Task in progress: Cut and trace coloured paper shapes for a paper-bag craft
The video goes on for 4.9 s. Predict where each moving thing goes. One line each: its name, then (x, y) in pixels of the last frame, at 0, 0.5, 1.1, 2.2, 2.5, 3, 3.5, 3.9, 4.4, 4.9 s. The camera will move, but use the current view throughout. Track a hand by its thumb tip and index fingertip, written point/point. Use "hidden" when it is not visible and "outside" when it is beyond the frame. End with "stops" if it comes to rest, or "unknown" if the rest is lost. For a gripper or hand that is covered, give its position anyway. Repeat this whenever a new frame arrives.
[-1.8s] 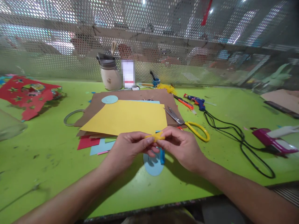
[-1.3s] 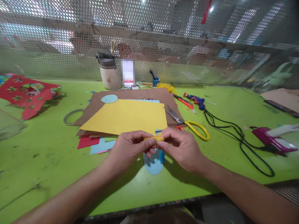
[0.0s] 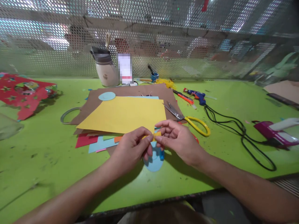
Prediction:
small folded yellow paper strip: (152, 136) (152, 134) (151, 136) (151, 136) (152, 134) (149, 138) (150, 131) (149, 130) (140, 122) (132, 119)
left hand: (155, 136)/(154, 144) (157, 137)/(154, 142) (162, 140)/(154, 146) (159, 139)/(155, 146) (156, 137)/(152, 145) (156, 137)/(151, 143) (152, 135)/(149, 137) (150, 133)/(147, 138) (142, 124)/(138, 128) (133, 120)/(130, 124)
right hand: (154, 138)/(157, 129) (154, 138)/(158, 142) (155, 139)/(159, 143) (153, 139)/(159, 144) (153, 138)/(161, 145) (153, 139)/(157, 144) (154, 134)/(155, 139) (153, 134)/(154, 139) (185, 127)/(183, 119) (184, 126)/(185, 118)

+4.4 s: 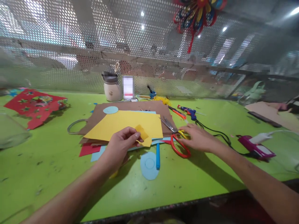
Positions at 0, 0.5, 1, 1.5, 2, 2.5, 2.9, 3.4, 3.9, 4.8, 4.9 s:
small folded yellow paper strip: (142, 133) (136, 130) (138, 131) (139, 130) (127, 115) (137, 120) (137, 123) (137, 123) (136, 123) stops
scissors with red and yellow handles: (175, 132) (178, 132) (178, 130) (195, 125) (161, 134) (162, 145) (158, 144) stops
large yellow paper sheet: (128, 125) (128, 125) (137, 123) (135, 127) stops
left hand: (143, 134)/(140, 138) (136, 130)/(134, 134) (139, 131)/(136, 134) (140, 130)/(136, 133) (127, 117)/(126, 121) (137, 121)/(136, 126) (136, 124)/(135, 130) stops
right hand: (179, 139)/(178, 132) (179, 138)/(180, 131) (183, 137)/(179, 129) (199, 133)/(195, 125) (158, 149)/(155, 136) (161, 157)/(157, 145) (161, 160)/(153, 146) (162, 162)/(155, 152) (162, 161)/(156, 155) stops

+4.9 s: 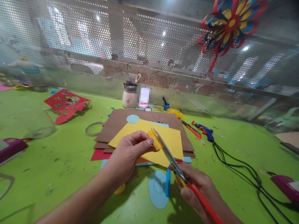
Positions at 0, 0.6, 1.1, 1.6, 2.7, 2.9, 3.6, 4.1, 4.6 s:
small folded yellow paper strip: (155, 139) (155, 140) (154, 140) (154, 138) (167, 155) (167, 154) (167, 161) (165, 156) (167, 157)
scissors with red and yellow handles: (176, 168) (177, 168) (180, 165) (186, 159) (185, 145) (187, 144) (185, 148) (186, 142) (184, 154)
left hand: (155, 140)/(152, 145) (155, 140)/(152, 146) (154, 140)/(151, 144) (154, 141)/(150, 144) (166, 155)/(161, 153) (167, 154)/(162, 154) (169, 161)/(166, 159) (167, 157)/(163, 150) (169, 158)/(164, 154)
right hand: (182, 192)/(170, 178) (179, 190)/(169, 179) (177, 180)/(172, 172) (184, 173)/(177, 159) (175, 163)/(174, 146) (174, 162)/(176, 144) (175, 166)/(175, 145) (184, 155)/(183, 141) (189, 161)/(186, 152)

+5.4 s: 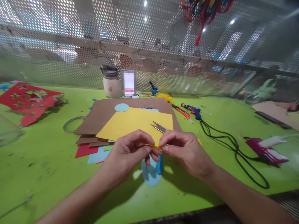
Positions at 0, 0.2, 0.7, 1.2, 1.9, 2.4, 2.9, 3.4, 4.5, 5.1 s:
left hand: (157, 148)/(153, 146) (155, 145)/(156, 148) (157, 150)/(156, 159) (160, 148)/(156, 157) (160, 149)/(160, 159) (160, 150)/(158, 158) (162, 150)/(158, 160) stops

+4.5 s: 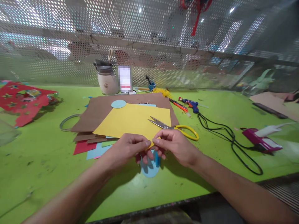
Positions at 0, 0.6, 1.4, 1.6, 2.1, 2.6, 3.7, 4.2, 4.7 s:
small folded yellow paper strip: (152, 144) (154, 143) (143, 125) (139, 123) (132, 120) (136, 124) (138, 125) stops
scissors with red and yellow handles: (169, 128) (169, 128) (169, 130) (168, 131) (169, 137) (164, 141) stops
left hand: (154, 143)/(154, 155) (155, 145)/(153, 154) (143, 130)/(144, 136) (138, 127)/(141, 133) (135, 123)/(136, 127) (140, 127)/(140, 131) (141, 129)/(140, 133) stops
right hand: (152, 142)/(155, 145) (154, 141)/(158, 144) (185, 144)/(175, 131) (185, 143)/(172, 128) (179, 153)/(165, 134) (169, 156)/(161, 144) (171, 155)/(161, 143) (172, 154)/(160, 143) (174, 155)/(161, 143)

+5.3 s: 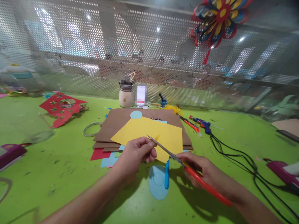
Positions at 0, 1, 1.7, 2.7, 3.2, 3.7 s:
small folded yellow paper strip: (155, 140) (140, 170) stops
scissors with red and yellow handles: (180, 161) (180, 162) (181, 175) (184, 160) (182, 162) (182, 165)
tiny yellow paper snippet: hidden (157, 138) (152, 148) (152, 140) stops
left hand: (157, 144)/(156, 150) (144, 142)/(143, 147) (148, 148)/(152, 145) (154, 141)/(148, 133) (153, 142)/(146, 127) (154, 142)/(146, 125)
right hand: (189, 180)/(174, 161) (189, 181)/(176, 164) (188, 197)/(177, 181) (188, 175)/(180, 156) (186, 177)/(179, 159) (186, 180)/(177, 162)

